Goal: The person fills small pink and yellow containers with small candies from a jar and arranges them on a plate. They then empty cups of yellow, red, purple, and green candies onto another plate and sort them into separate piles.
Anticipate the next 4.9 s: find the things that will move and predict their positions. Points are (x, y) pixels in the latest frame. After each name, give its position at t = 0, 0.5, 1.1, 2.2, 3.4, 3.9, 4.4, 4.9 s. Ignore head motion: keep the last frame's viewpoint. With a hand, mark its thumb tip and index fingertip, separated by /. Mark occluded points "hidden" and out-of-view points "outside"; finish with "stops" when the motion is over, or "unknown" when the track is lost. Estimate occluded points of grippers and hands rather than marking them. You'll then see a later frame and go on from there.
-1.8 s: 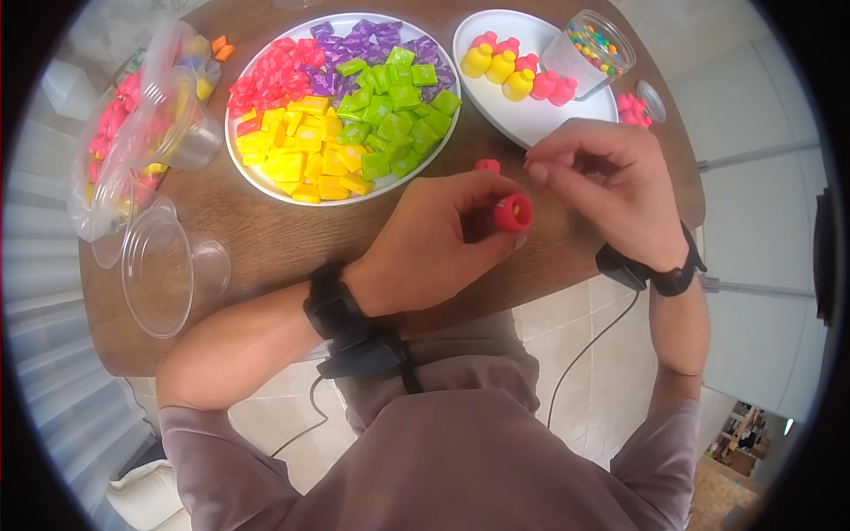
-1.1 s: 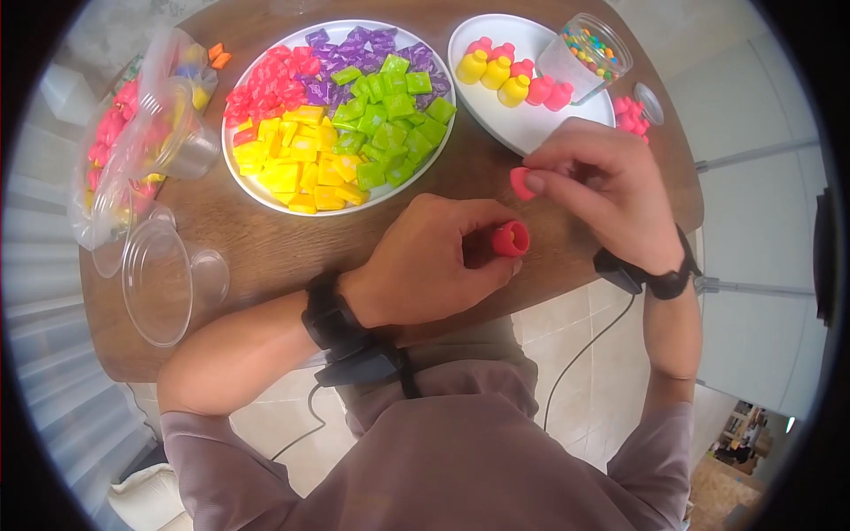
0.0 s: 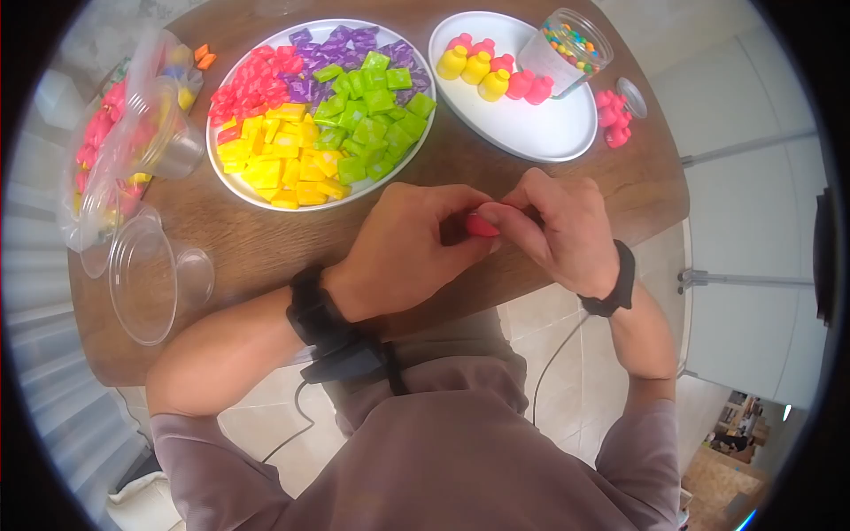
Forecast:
pink container body: (477, 226) (487, 230) (588, 188) (629, 145) stops
pink container cap: (487, 223) (504, 227) (601, 185) (636, 139) stops
left hand: (491, 242)/(493, 212) (498, 256)/(494, 226) (501, 258)/(497, 229) (493, 249)/(497, 230) (471, 457)/(481, 429) (604, 501)/(596, 491) (579, 504)/(566, 486) outside
right hand: (488, 213)/(516, 215) (496, 186)/(495, 232) (607, 170)/(591, 195) (651, 152)/(646, 172) (539, 228)/(548, 249) (541, 216)/(553, 238) (545, 205)/(553, 228) (550, 203)/(556, 224)

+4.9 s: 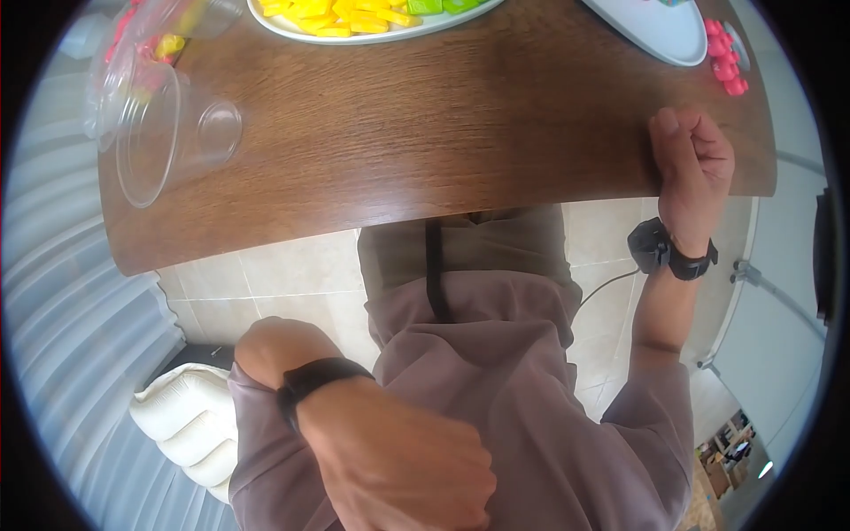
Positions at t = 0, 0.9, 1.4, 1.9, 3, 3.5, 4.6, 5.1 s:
left hand: outside/(439, 524) outside outside outside outside/(530, 524) outside outside outside
right hand: (658, 107)/(661, 136) (683, 111)/(680, 138) (682, 107)/(678, 134) (680, 113)/(677, 140) outside outside unknown

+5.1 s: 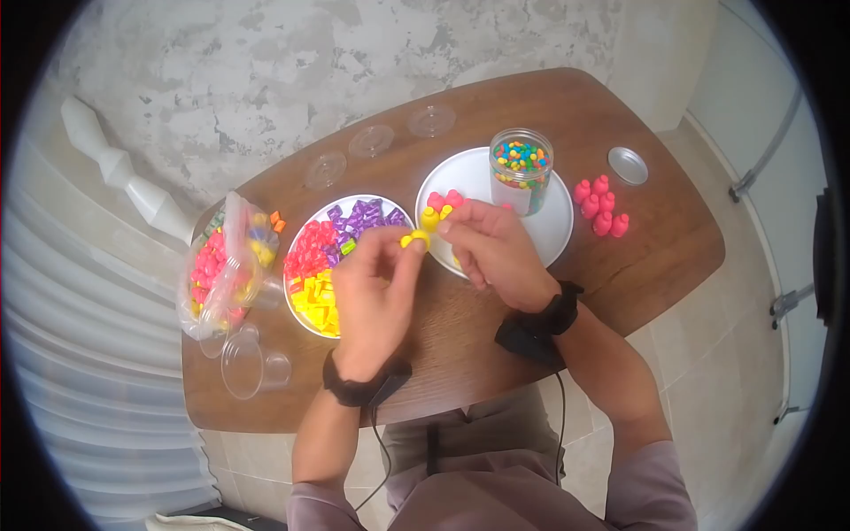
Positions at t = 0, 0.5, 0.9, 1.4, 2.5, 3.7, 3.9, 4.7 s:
yellow container body: (430, 220) (457, 256) (458, 256) (444, 289) (455, 296) (440, 291) (437, 290) (441, 297)
yellow container cap: (416, 239) (413, 272) (432, 299) (438, 304) stops
small blue candy: hidden hidden hidden hidden hidden (444, 365) (444, 365) (497, 366)
left hand: (420, 247)/(412, 239) (389, 254)/(413, 266) (421, 271)/(447, 280) (429, 270)/(453, 283) (445, 275)/(465, 290) (429, 274)/(455, 284) (426, 272)/(451, 285) (438, 275)/(459, 291)
right hand: (444, 222)/(443, 235) (460, 212)/(466, 226) (457, 265)/(473, 254) (445, 262)/(445, 255) (512, 139)/(515, 139) (455, 274)/(439, 255) (452, 284)/(437, 264) (511, 369)/(505, 359)

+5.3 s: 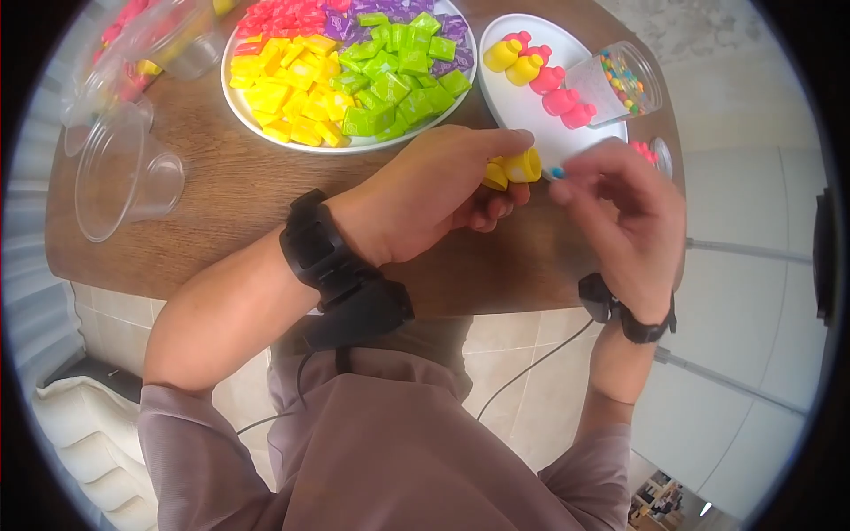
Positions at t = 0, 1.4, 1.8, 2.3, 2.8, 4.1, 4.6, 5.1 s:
yellow container body: (523, 165) (551, 193) hidden hidden hidden (642, 224) (642, 217) (642, 217)
yellow container cap: (494, 177) (540, 154) (557, 166) hidden hidden (652, 224) (654, 217) (654, 217)
left hand: (524, 134)/(534, 174) (542, 173)/(562, 144) (554, 176)/(580, 149) (567, 142)/(560, 142) (571, 154)/(563, 179) (340, 478)/(371, 478) (302, 487)/(292, 486) (465, 481)/(477, 456)
right hand: (557, 188)/(571, 171) (529, 224)/(529, 166) (535, 202)/(540, 145) (532, 199)/(536, 144) (533, 205)/(546, 153) (632, 224)/(640, 224) (633, 241)/(643, 230) (638, 237)/(643, 229)

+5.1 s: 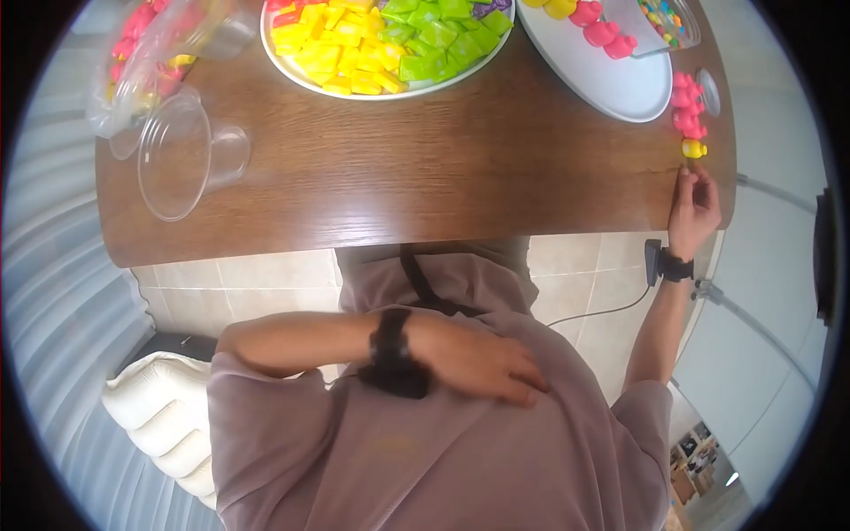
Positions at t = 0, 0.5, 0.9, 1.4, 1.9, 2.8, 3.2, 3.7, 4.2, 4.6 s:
left hand: (525, 397)/(537, 375) (512, 353)/(494, 342) outside outside/(491, 521) outside/(659, 483) outside/(636, 529) outside/(647, 526) outside/(657, 526) outside outside

